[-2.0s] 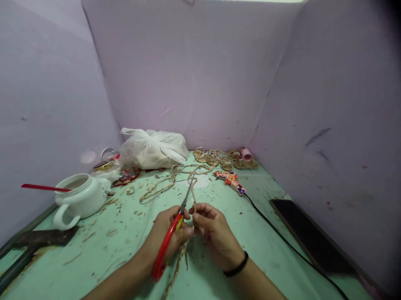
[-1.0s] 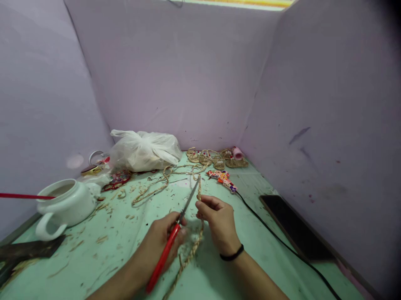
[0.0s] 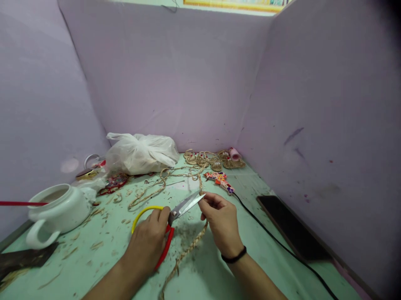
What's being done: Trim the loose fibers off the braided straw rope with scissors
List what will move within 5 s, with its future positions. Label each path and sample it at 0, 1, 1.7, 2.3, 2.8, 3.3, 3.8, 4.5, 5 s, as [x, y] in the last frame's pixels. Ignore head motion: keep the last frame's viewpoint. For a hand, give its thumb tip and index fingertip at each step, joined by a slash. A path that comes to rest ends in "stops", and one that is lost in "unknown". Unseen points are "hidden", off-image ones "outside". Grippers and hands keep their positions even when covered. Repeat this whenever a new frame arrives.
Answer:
red and yellow scissors: [171, 217] [170, 222] [170, 218] [169, 217] [170, 223] [157, 218] [160, 217] [166, 214] [168, 216]
braided straw rope: [205, 227] [207, 225] [208, 222] [207, 222] [207, 223] [176, 227] [178, 233] [206, 221] [210, 220]
left hand: [161, 225]/[169, 218] [165, 228]/[174, 225] [159, 225]/[169, 208] [157, 225]/[168, 208] [172, 226]/[177, 223] [177, 223]/[167, 213] [177, 228]/[170, 215] [155, 222]/[166, 209] [155, 222]/[166, 207]
right hand: [199, 199]/[198, 195] [201, 196]/[200, 193] [203, 197]/[202, 190] [201, 197]/[199, 191] [199, 198]/[199, 193] [171, 234]/[178, 231] [177, 218]/[172, 220] [198, 199]/[197, 195] [202, 196]/[201, 193]

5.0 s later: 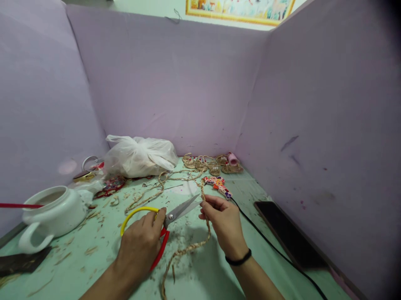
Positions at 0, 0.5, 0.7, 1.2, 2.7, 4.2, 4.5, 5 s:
red and yellow scissors: [165, 221] [166, 221] [165, 221] [157, 216] [183, 247] [166, 218] [166, 223] [165, 226]
braided straw rope: [208, 226] [204, 228] [204, 228] [190, 233] [192, 235] [203, 233] stops
left hand: [152, 226]/[164, 212] [150, 229]/[164, 213] [151, 229]/[164, 213] [172, 222]/[168, 219] [184, 277]/[188, 256] [160, 226]/[165, 216] [159, 230]/[168, 221] [167, 232]/[169, 238]
right hand: [200, 201]/[199, 198] [199, 205]/[200, 204] [200, 204]/[201, 205] [185, 215]/[189, 214] [193, 205]/[195, 202] [196, 205]/[196, 199] stops

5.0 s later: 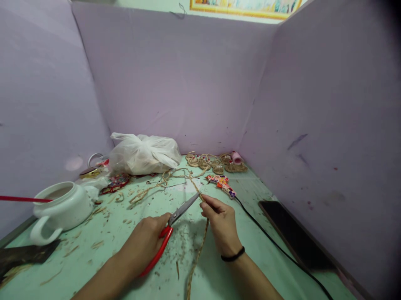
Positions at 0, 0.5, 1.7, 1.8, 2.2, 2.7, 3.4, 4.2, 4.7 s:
red and yellow scissors: [169, 223] [158, 209] [163, 217] [163, 217] [164, 224] [162, 231] [166, 231] [161, 225] [165, 231]
braided straw rope: [206, 229] [203, 227] [170, 239] [170, 240] [177, 231] [179, 227] [184, 227] [176, 229] [179, 231]
left hand: [170, 229]/[173, 235] [163, 212]/[163, 211] [176, 228]/[170, 218] [175, 230]/[171, 219] [177, 235]/[175, 223] [176, 241]/[171, 227] [177, 247]/[173, 235] [172, 242]/[171, 228] [175, 246]/[174, 232]
right hand: [201, 203]/[199, 195] [197, 206]/[198, 201] [159, 278]/[171, 269] [161, 284]/[172, 275] [191, 214]/[187, 212] [188, 197]/[188, 195] [193, 190]/[200, 195] [194, 190]/[196, 189] [193, 190]/[199, 193]

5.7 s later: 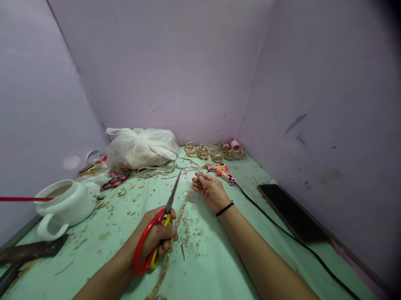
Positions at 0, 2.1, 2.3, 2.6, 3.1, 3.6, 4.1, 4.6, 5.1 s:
red and yellow scissors: [165, 217] hidden hidden [148, 197] [178, 147] [157, 177] [162, 215] stops
braided straw rope: [181, 212] [164, 237] [165, 235] [164, 217] [189, 191] [192, 194] [191, 203] [198, 199] [196, 199]
right hand: [197, 176]/[198, 175] [167, 241]/[166, 238] [163, 238]/[167, 231] [164, 227]/[171, 234] [188, 205]/[188, 212] [191, 201]/[188, 200] [188, 204]/[187, 199] [197, 198]/[195, 190] [196, 199]/[192, 192]

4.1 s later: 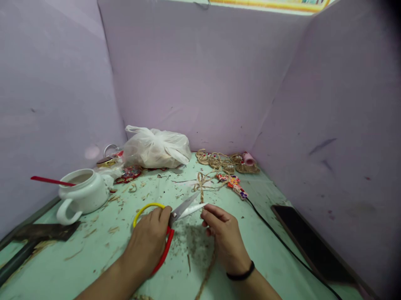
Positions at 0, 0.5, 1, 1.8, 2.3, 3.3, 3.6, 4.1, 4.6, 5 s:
red and yellow scissors: [171, 218] [170, 218] [170, 220] [170, 218] [165, 215] [163, 215] [172, 202] [185, 210] [189, 217] [192, 222]
braided straw rope: [204, 212] [211, 209] [208, 208] [208, 209] [210, 210] [207, 207] [201, 209] [198, 213] [204, 220] [207, 223]
left hand: [161, 225]/[171, 215] [159, 226]/[170, 211] [157, 225]/[169, 210] [156, 224]/[169, 210] [160, 220]/[168, 206] [165, 216]/[167, 211] [188, 207]/[181, 200] [202, 221]/[196, 212] [207, 227]/[200, 220] [209, 233]/[203, 226]
right hand: [201, 212]/[199, 207] [210, 207]/[207, 199] [209, 208]/[204, 200] [209, 208]/[204, 200] [209, 207]/[206, 201] [206, 208]/[205, 203] [200, 215]/[200, 214] [200, 209]/[199, 206] [209, 202]/[205, 200] [211, 201]/[209, 197]

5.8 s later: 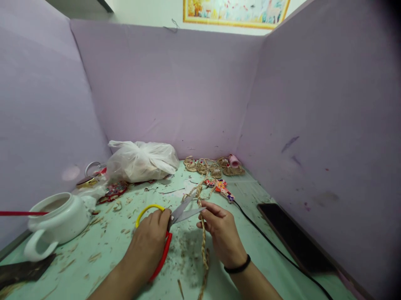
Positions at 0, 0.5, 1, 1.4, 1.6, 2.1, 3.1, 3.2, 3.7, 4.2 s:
red and yellow scissors: [171, 220] [169, 221] [168, 221] [158, 219] [162, 222] [168, 229] [175, 240] [176, 240] [149, 209] [138, 213]
braided straw rope: [203, 230] [203, 232] [207, 234] [197, 238] [181, 241] [179, 239] [188, 231] [189, 231] [167, 241] [163, 246]
left hand: [159, 226]/[170, 216] [161, 226]/[169, 216] [159, 226]/[170, 216] [167, 220]/[166, 218] [178, 228]/[172, 220] [183, 241]/[177, 232] [190, 252]/[185, 245] [190, 246]/[185, 245] [166, 214]/[158, 206] [153, 211]/[145, 203]
right hand: [199, 209]/[198, 203] [197, 213]/[196, 205] [198, 213]/[197, 206] [191, 219]/[192, 209] [177, 234]/[183, 225] [189, 223]/[190, 203] [193, 213]/[193, 202] [193, 214]/[192, 202] [171, 256]/[162, 253] [164, 264]/[160, 262]

